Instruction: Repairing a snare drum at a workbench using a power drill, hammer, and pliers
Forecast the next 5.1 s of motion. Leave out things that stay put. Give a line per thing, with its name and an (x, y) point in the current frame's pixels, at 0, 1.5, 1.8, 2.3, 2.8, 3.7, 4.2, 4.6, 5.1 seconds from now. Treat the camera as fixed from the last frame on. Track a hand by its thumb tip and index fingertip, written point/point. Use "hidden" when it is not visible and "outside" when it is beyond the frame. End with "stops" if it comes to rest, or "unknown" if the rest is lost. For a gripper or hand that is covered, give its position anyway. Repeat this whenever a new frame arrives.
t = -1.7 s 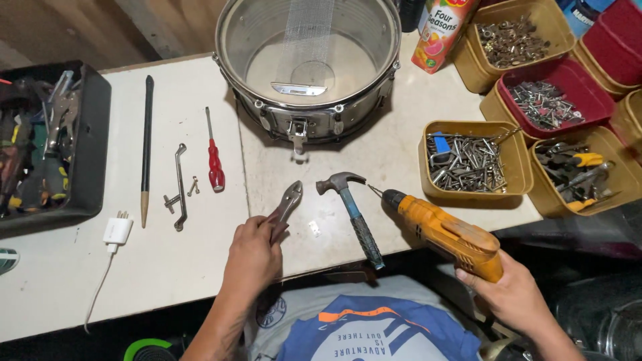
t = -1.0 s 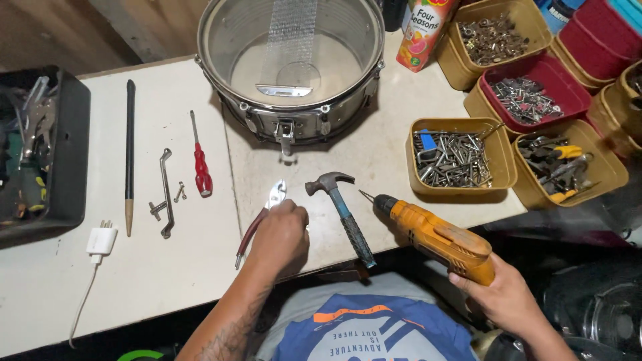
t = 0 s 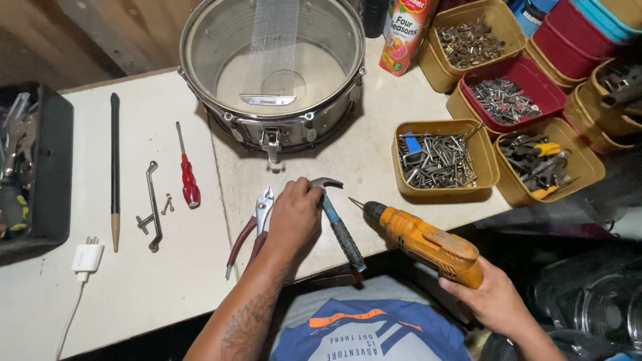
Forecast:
orange power drill: (429, 242) (424, 245) (424, 244) (424, 244) (423, 244) (411, 236) (413, 238) (429, 226) (415, 194)
red-handled pliers: (256, 224) (284, 225) (285, 222) (290, 214) (291, 218) stops
left hand: (310, 201)/(320, 192) (275, 254)/(287, 249) (287, 242)/(285, 247) (289, 233)/(288, 238) (292, 237)/(274, 237) (285, 240)/(282, 241) (284, 243)/(278, 245) (295, 241)/(285, 237) (288, 242)/(279, 248)
right hand: (441, 282)/(445, 249) (436, 282)/(439, 251) (436, 281)/(439, 251) (436, 281)/(439, 251) (437, 281)/(440, 249) (421, 272)/(426, 237) (423, 275)/(427, 238) (446, 265)/(448, 226) (445, 230)/(438, 190)

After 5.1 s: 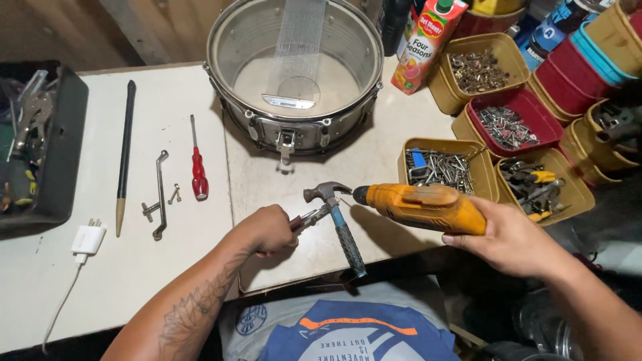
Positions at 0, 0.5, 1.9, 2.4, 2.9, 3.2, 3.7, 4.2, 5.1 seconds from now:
orange power drill: (421, 206) (418, 199) (433, 208) (429, 205) (412, 184) (407, 180) stops
small metal plate: (333, 203) (334, 204) (344, 211) stops
left hand: (293, 242)/(283, 247) (282, 242)/(282, 243) (291, 233)/(289, 228) (289, 229)/(288, 225) (282, 228)/(282, 225) (282, 226)/(282, 226) (282, 228)/(284, 228) (287, 226)/(287, 225) (288, 227)/(285, 227)
right hand: (448, 242)/(443, 204) (450, 232)/(444, 200) (464, 242)/(455, 204) (462, 239)/(457, 210) (438, 212)/(438, 182) (430, 207)/(448, 189) (423, 206)/(434, 186) (423, 207)/(434, 187) (428, 211)/(437, 186)

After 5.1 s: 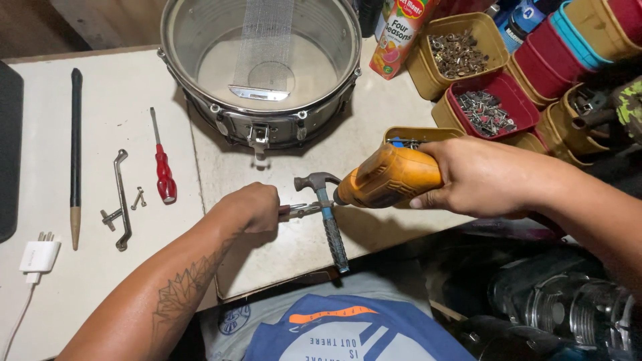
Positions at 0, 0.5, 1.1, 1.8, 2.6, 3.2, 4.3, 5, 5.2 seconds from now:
orange power drill: (387, 176) (386, 180) (400, 187) stops
left hand: (266, 227)/(264, 227) (264, 231)/(266, 226) (266, 224)/(265, 224) (266, 222)/(264, 225) (292, 227)/(270, 228) (261, 230)/(261, 230) stops
right hand: (412, 210)/(420, 181) (410, 211)/(421, 186) (428, 217)/(436, 196) (428, 218)/(438, 197) (427, 223)/(432, 200) (427, 218)/(432, 197) stops

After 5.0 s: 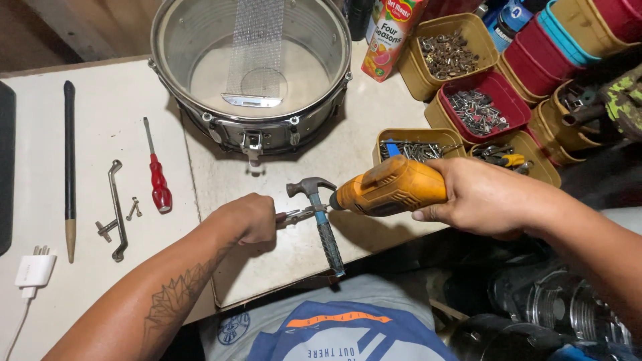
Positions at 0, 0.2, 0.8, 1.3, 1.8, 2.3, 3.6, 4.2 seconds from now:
orange power drill: (390, 189) (390, 188) (390, 187) (390, 188) (391, 193) (399, 205) (434, 216) (435, 216)
red-handled pliers: (286, 218) (286, 218) (285, 217) (286, 218) (287, 217) (288, 221) (265, 222) (265, 222)
small metal plate: (321, 209) (321, 208) (320, 208) (320, 209) (320, 209) (320, 210) (276, 179) (276, 179)
left hand: (252, 242)/(257, 238) (254, 240)/(257, 238) (258, 241)/(259, 239) (254, 243)/(257, 240) (254, 247)/(255, 244) (261, 252)/(259, 248) (338, 268)/(328, 247) (335, 221)/(335, 219)
right hand: (420, 219)/(422, 197) (418, 219)/(426, 196) (420, 218)/(425, 197) (417, 220)/(426, 198) (417, 224)/(423, 193) (431, 238)/(423, 192) (459, 252)/(454, 204) (461, 254)/(457, 207)

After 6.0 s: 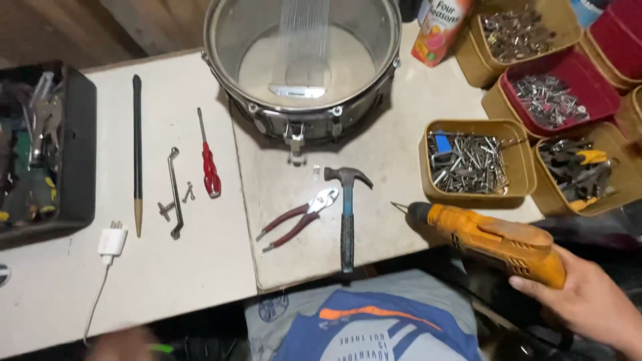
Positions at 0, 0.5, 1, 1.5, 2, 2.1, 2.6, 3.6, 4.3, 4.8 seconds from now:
orange power drill: (490, 240) (481, 237) (477, 240) (473, 244) (471, 246) (471, 246) (472, 248) stops
red-handled pliers: (304, 213) (304, 213) (304, 213) (301, 214) (295, 192) (292, 195) (260, 238) (260, 203) (270, 224) (248, 244)
right hand: (514, 283)/(517, 245) (505, 279)/(509, 242) (500, 284)/(504, 248) (493, 289)/(498, 256) (492, 288)/(497, 257) (493, 289)/(497, 257) (494, 290)/(501, 261) (491, 294)/(498, 262) (491, 298)/(499, 268) (497, 298)/(503, 265)

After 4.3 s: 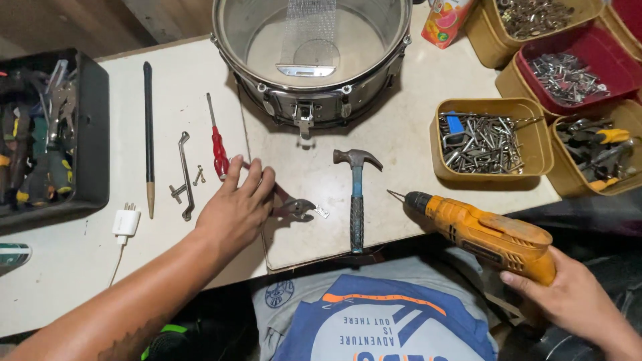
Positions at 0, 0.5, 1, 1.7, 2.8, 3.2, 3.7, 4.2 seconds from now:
red-handled pliers: (280, 204) (259, 223) (265, 215) (286, 203) (304, 253) (321, 269) (327, 272) (306, 234)
small metal plate: (322, 212) (322, 212) (322, 212) (322, 212) (332, 215) (349, 229) (358, 232) (356, 211)
left hand: (263, 211)/(268, 198) (238, 244)/(242, 226) (246, 232)/(251, 208) (268, 212)/(280, 192) (277, 304)/(310, 289) (299, 318)/(330, 310) (307, 322)/(333, 316) (262, 264)/(288, 231)

